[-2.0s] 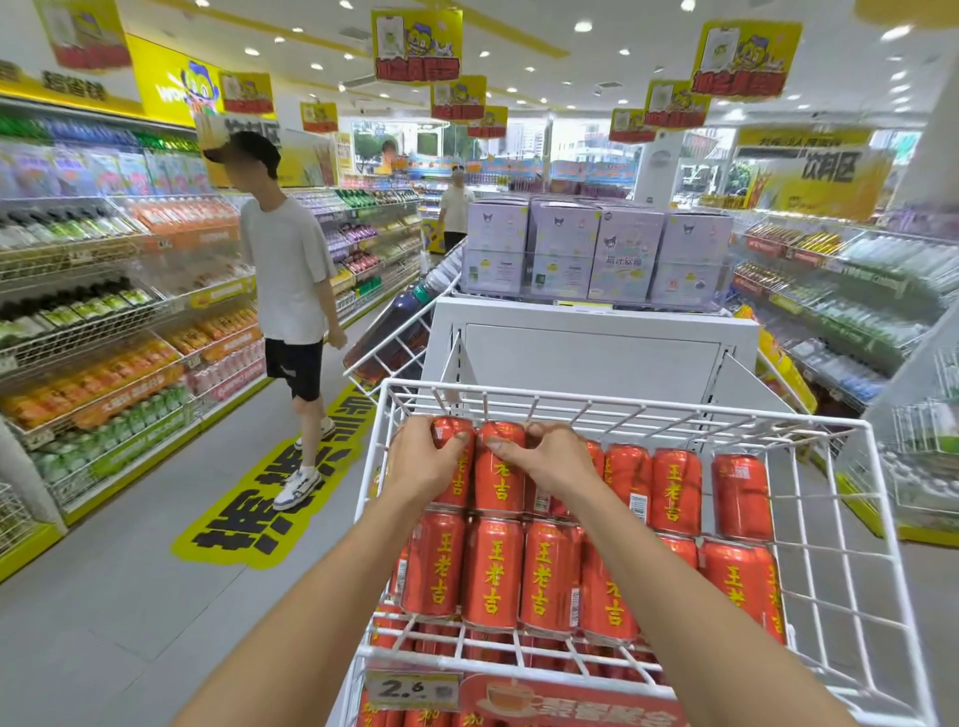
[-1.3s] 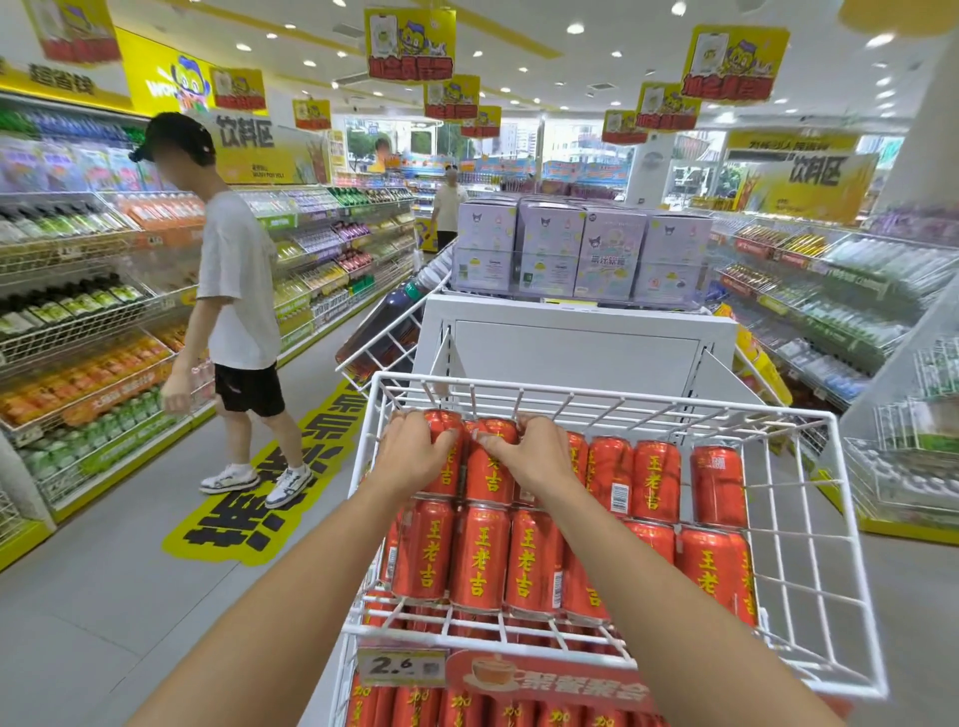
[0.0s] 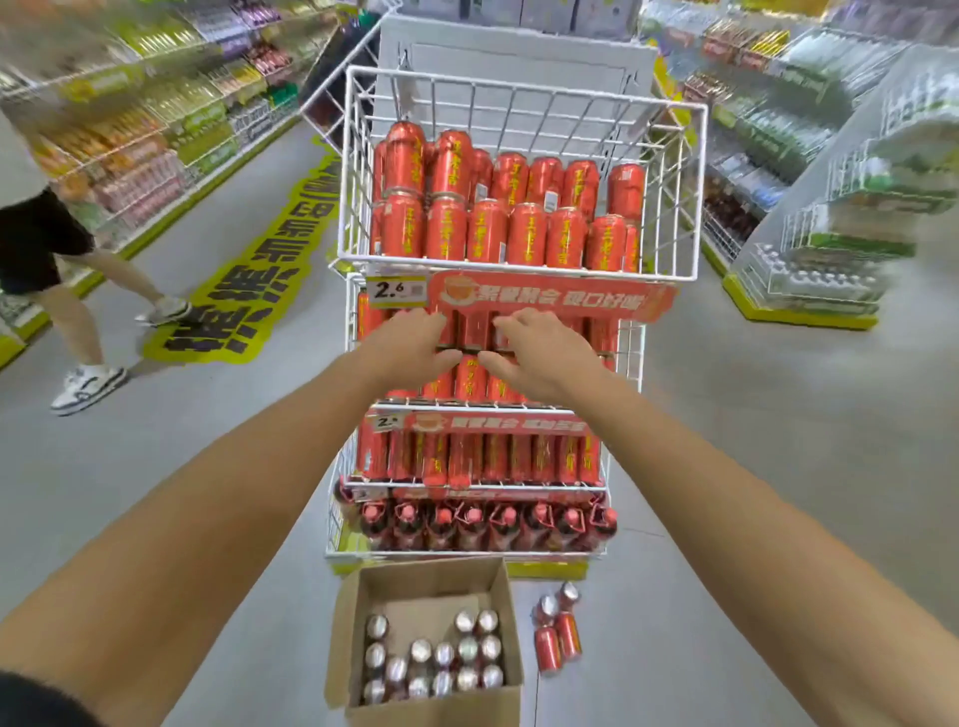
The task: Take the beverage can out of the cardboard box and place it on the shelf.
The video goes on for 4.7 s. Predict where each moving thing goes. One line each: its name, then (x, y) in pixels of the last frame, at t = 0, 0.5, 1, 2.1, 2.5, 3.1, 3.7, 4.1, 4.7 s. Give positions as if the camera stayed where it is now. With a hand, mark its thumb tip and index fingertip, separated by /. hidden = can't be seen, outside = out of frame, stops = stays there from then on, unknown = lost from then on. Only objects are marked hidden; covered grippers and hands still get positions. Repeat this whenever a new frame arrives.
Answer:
red herbal tea can: (376, 627) (382, 636) (384, 640) (416, 580) (439, 422) (533, 185) (514, 198) (513, 197) (497, 144)
red herbal tea can: (465, 622) (465, 622) (457, 623) (458, 581) (498, 428) (575, 194) (560, 202) (558, 203) (534, 153)
left hand: (459, 358)/(435, 349) (425, 595)/(407, 596) (398, 624)/(387, 622) (420, 586)/(409, 567) (447, 423)/(445, 392) (540, 180)/(498, 185) (525, 193)/(513, 193) (524, 193)/(502, 184) (511, 132)/(474, 137)
right hand: (481, 356)/(500, 329) (444, 606)/(454, 584) (454, 625)/(462, 608) (453, 589)/(469, 573) (488, 428)/(503, 404) (559, 175)/(562, 171) (543, 188)/(545, 189) (547, 194)/(553, 198) (513, 128)/(541, 133)

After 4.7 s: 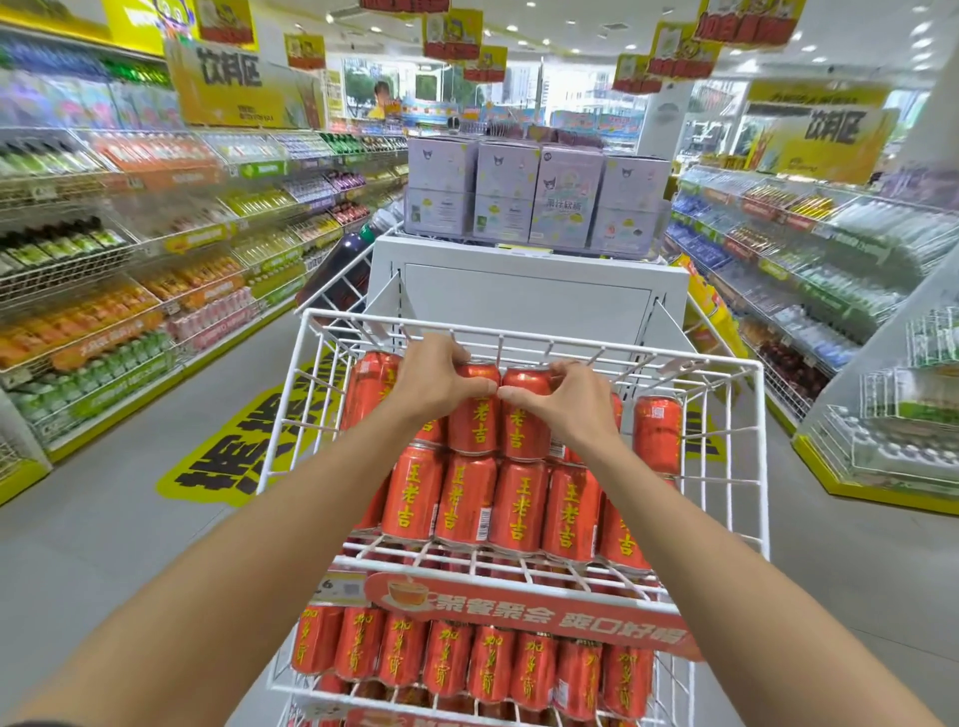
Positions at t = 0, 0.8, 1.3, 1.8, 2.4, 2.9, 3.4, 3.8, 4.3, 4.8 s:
red herbal tea can: outside outside outside outside outside outside outside outside outside (507, 635)
red herbal tea can: outside outside outside outside outside outside outside outside outside (598, 639)
left hand: (496, 386)/(450, 389) (503, 380)/(476, 376) (496, 400)/(462, 407) (474, 616)/(437, 569) outside outside outside outside outside (541, 568)/(500, 537)
right hand: (496, 386)/(539, 378) (511, 381)/(551, 409) (529, 393)/(563, 402) (533, 618)/(577, 532) outside outside outside outside outside (576, 564)/(604, 540)

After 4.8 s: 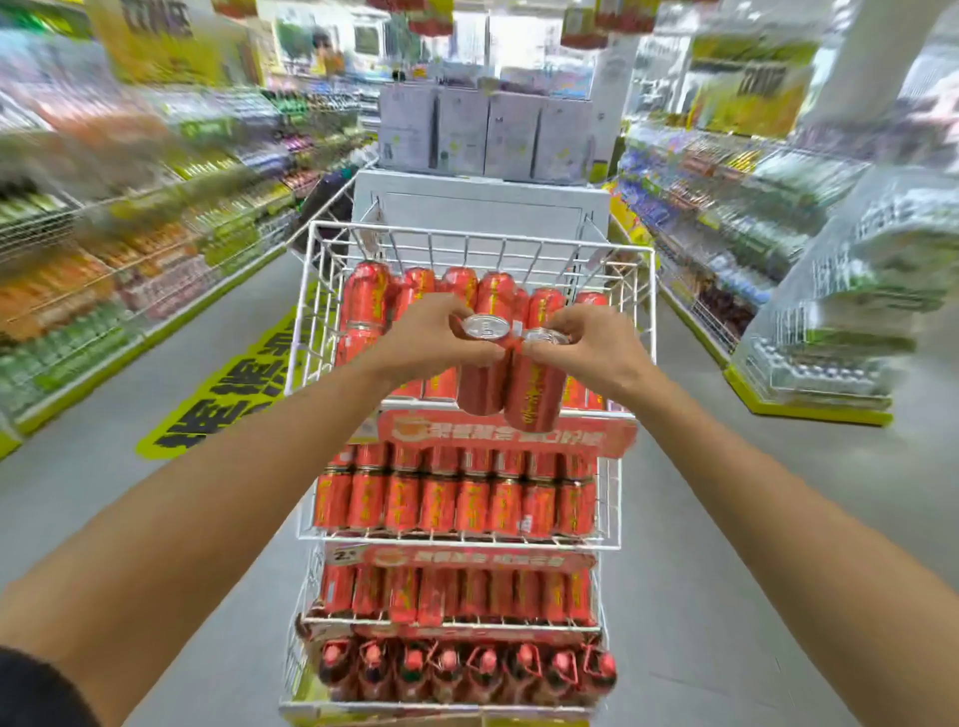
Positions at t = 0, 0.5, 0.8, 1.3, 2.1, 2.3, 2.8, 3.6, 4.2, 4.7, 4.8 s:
red herbal tea can: (482, 364) (542, 294) (546, 297) (544, 299) (538, 309) (540, 307) (530, 307) (530, 307) (530, 307) hidden hidden
red herbal tea can: (536, 379) (576, 302) (581, 305) (575, 306) (571, 313) (572, 313) (571, 312) (571, 312) (571, 312) hidden hidden
left hand: (502, 356)/(475, 351) (559, 276)/(523, 287) (561, 276)/(524, 287) (562, 278)/(529, 286) (555, 282)/(523, 275) (555, 282)/(530, 283) (546, 314)/(517, 310) (371, 471)/(331, 457) (375, 579)/(345, 583) outside outside
right hand: (523, 347)/(541, 342) (564, 274)/(579, 280) (571, 275)/(582, 290) (562, 289)/(574, 296) (559, 294)/(577, 309) (559, 294)/(581, 310) (575, 308)/(594, 309) (402, 471)/(438, 412) (399, 572)/(422, 537) outside/(412, 720) outside

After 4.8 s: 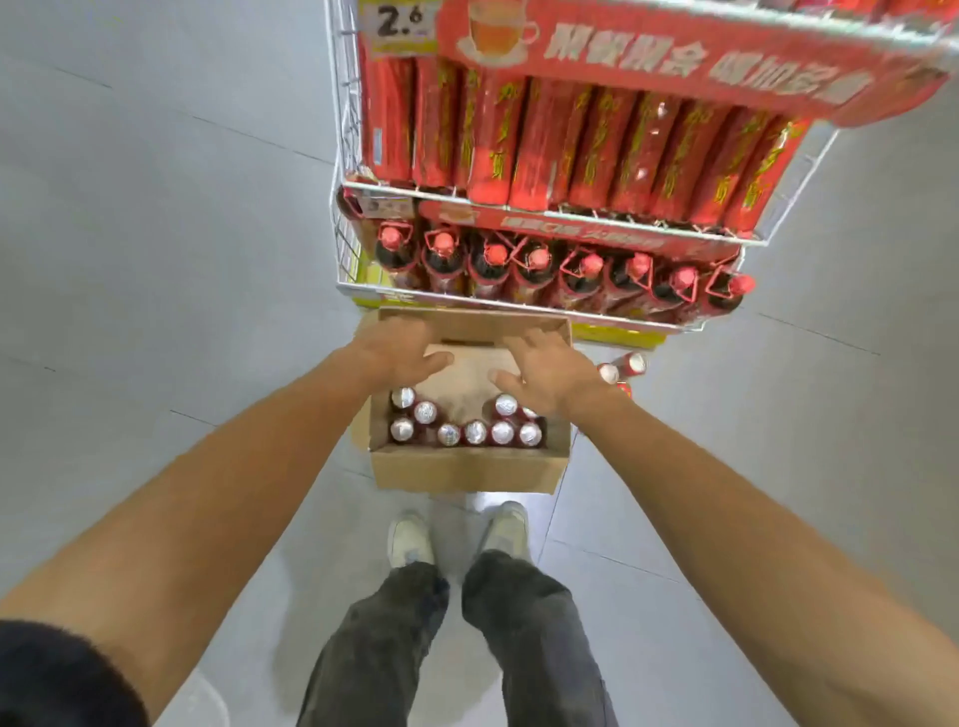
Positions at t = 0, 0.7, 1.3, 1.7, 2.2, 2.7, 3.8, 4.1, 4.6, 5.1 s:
red herbal tea can: (403, 397) (403, 397) (403, 397) (405, 401) (418, 375) (449, 362) (423, 200) hidden hidden hidden
red herbal tea can: (538, 386) (530, 382) (526, 380) (523, 379) (521, 367) (495, 363) (528, 213) hidden hidden hidden
left hand: (450, 355)/(427, 354) (438, 383)/(422, 374) (428, 388)/(414, 375) (420, 393)/(416, 376) (432, 379)/(423, 355) (457, 376)/(452, 353) (453, 211)/(430, 139) unknown
right hand: (495, 371)/(512, 346) (499, 384)/(508, 365) (514, 385)/(525, 374) (520, 382)/(529, 374) (514, 376)/(524, 356) (487, 379)/(496, 351) (511, 210)/(531, 141) unknown

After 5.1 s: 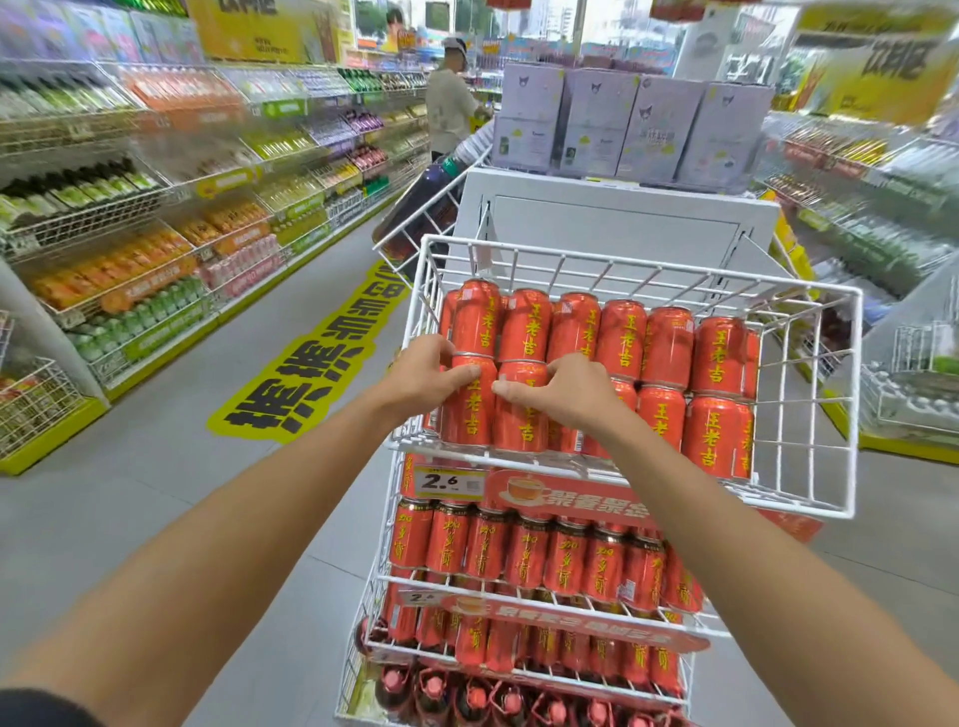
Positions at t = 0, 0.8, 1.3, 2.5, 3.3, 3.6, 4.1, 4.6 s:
red herbal tea can: (520, 406) (516, 404) (516, 406) (520, 431) stops
left hand: (482, 368)/(463, 376) (481, 361)/(475, 363) (479, 362)/(461, 348) (464, 447)/(439, 425) outside/(474, 715) outside outside outside
right hand: (493, 384)/(542, 403) (484, 385)/(542, 391) (482, 390)/(541, 395) (517, 443)/(555, 409) outside/(524, 675) outside outside outside

